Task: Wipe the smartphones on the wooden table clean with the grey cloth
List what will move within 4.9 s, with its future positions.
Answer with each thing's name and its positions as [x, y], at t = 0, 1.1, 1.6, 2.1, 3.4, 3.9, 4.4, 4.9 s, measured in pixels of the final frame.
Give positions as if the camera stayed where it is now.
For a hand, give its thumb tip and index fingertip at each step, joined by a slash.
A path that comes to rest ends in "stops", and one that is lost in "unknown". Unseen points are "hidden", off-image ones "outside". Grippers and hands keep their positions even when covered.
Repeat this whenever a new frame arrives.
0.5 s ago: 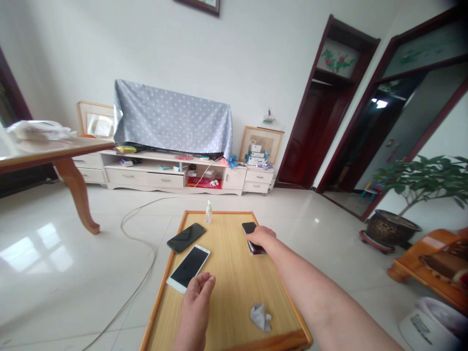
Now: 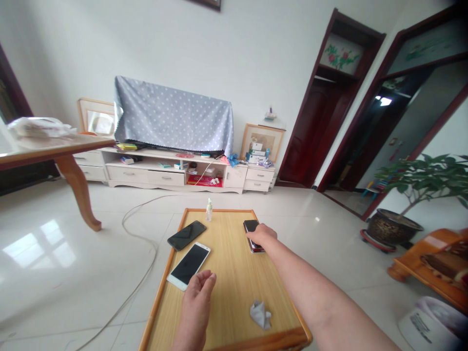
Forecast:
white smartphone: [189, 265] [191, 265] [193, 270] [215, 268] [258, 311] [259, 311] [255, 313] [255, 318]
grey cloth: [260, 314] [260, 314] [260, 318] [266, 311] hidden [280, 285] [272, 302] [269, 310]
left hand: [216, 273]/[213, 273] [193, 279]/[180, 263] [192, 284]/[180, 269] [203, 272]/[204, 276] [244, 334]/[237, 298] [244, 334]/[239, 299] [243, 342]/[231, 295] [238, 346]/[226, 304]
right hand: [249, 235]/[258, 233] [247, 247]/[249, 247] [259, 326]/[259, 316] [266, 311]/[269, 317] unknown

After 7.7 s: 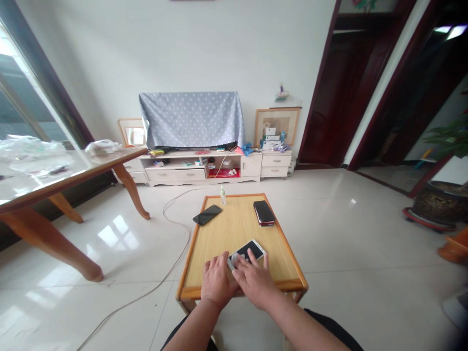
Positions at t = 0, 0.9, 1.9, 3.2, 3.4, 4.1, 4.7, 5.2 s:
grey cloth: [237, 259] [262, 250] [244, 257] [261, 241] [265, 246] [267, 247] [251, 249] [250, 245]
right hand: [237, 268]/[233, 259] [257, 261]/[257, 251] [244, 265]/[242, 253] [255, 252]/[254, 243] [259, 259]/[257, 247] [262, 259]/[261, 247] [253, 249]/[247, 244] [248, 254]/[244, 246]

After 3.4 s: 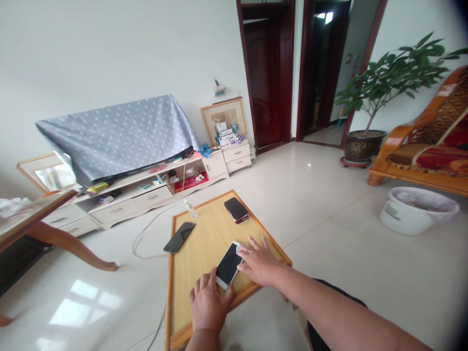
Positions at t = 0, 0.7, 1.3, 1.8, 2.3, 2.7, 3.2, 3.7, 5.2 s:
white smartphone: [230, 264] [229, 265] [226, 271] [220, 272] [215, 274] [215, 275] [216, 272] stops
grey cloth: [241, 250] [243, 249] [228, 259] [226, 255] [213, 263] [217, 259] [227, 251] [230, 254] [213, 276]
left hand: [226, 286]/[216, 270] [225, 287]/[216, 271] [226, 291]/[215, 273] [219, 293]/[210, 274] [215, 295]/[201, 274] [215, 297]/[201, 275] [216, 293]/[202, 274] stops
right hand: [238, 266]/[235, 253] [241, 265]/[238, 251] [228, 260]/[223, 255] [226, 266]/[222, 258] [211, 278]/[207, 269] [214, 272]/[212, 264] [223, 262]/[223, 255] [225, 268]/[225, 260] [219, 274]/[216, 277]

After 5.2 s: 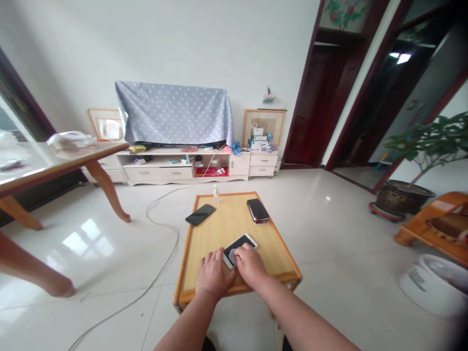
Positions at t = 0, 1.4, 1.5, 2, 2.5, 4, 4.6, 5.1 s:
grey cloth: [234, 254] [237, 249] [237, 248] [236, 245] [250, 251] [250, 236] [244, 235] [229, 245]
left hand: [232, 267]/[225, 251] [230, 268]/[227, 258] [230, 265]/[228, 258] [224, 261]/[226, 258] [223, 263]/[225, 252] [229, 254]/[228, 256] stops
right hand: [240, 254]/[236, 257] [246, 262]/[234, 252] [243, 257]/[234, 251] [241, 247]/[234, 246] [248, 242]/[250, 250] [252, 232]/[249, 233] [246, 232]/[245, 235] [232, 242]/[231, 245]

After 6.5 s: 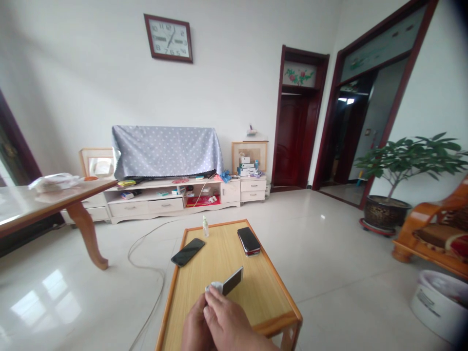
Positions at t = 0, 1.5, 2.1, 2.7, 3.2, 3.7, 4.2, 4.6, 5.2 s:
white smartphone: [230, 284] [222, 292] [220, 293] [221, 292] [226, 289] [230, 275] [238, 285] [229, 289] [228, 286]
grey cloth: [216, 288] [237, 271] [233, 274] [234, 272] [240, 269] [248, 274] [253, 278] [253, 267] [236, 280]
left hand: [216, 304]/[217, 295] [215, 301]/[216, 298] [216, 300]/[217, 298] [215, 301]/[217, 297] [217, 298]/[218, 299] [217, 291]/[219, 299] [229, 294]/[225, 286] [224, 290]/[225, 282] [224, 294]/[226, 286]
right hand: [209, 308]/[207, 290] [228, 284]/[228, 270] [224, 289]/[224, 273] [226, 286]/[226, 270] [237, 274]/[236, 263] [251, 267]/[247, 265] [247, 271]/[246, 276] [252, 268]/[252, 263] [238, 273]/[236, 273]

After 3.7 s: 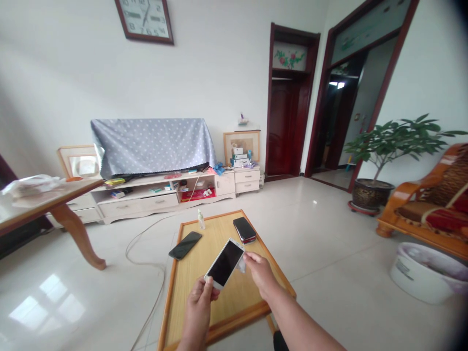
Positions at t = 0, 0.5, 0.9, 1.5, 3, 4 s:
white smartphone: [224, 264] [233, 272] [224, 277] [223, 274] [220, 279] [225, 278]
grey cloth: [242, 261] [246, 264] [246, 255] [230, 268] [225, 271] [240, 261]
left hand: [212, 280]/[215, 287] [224, 281]/[220, 275] [219, 278]/[220, 271] [219, 282]/[221, 274] stops
right hand: [244, 255]/[241, 253] [240, 259]/[240, 264] [245, 256]/[245, 251] [232, 261]/[230, 261] [228, 263]/[228, 268] [235, 255]/[237, 263]

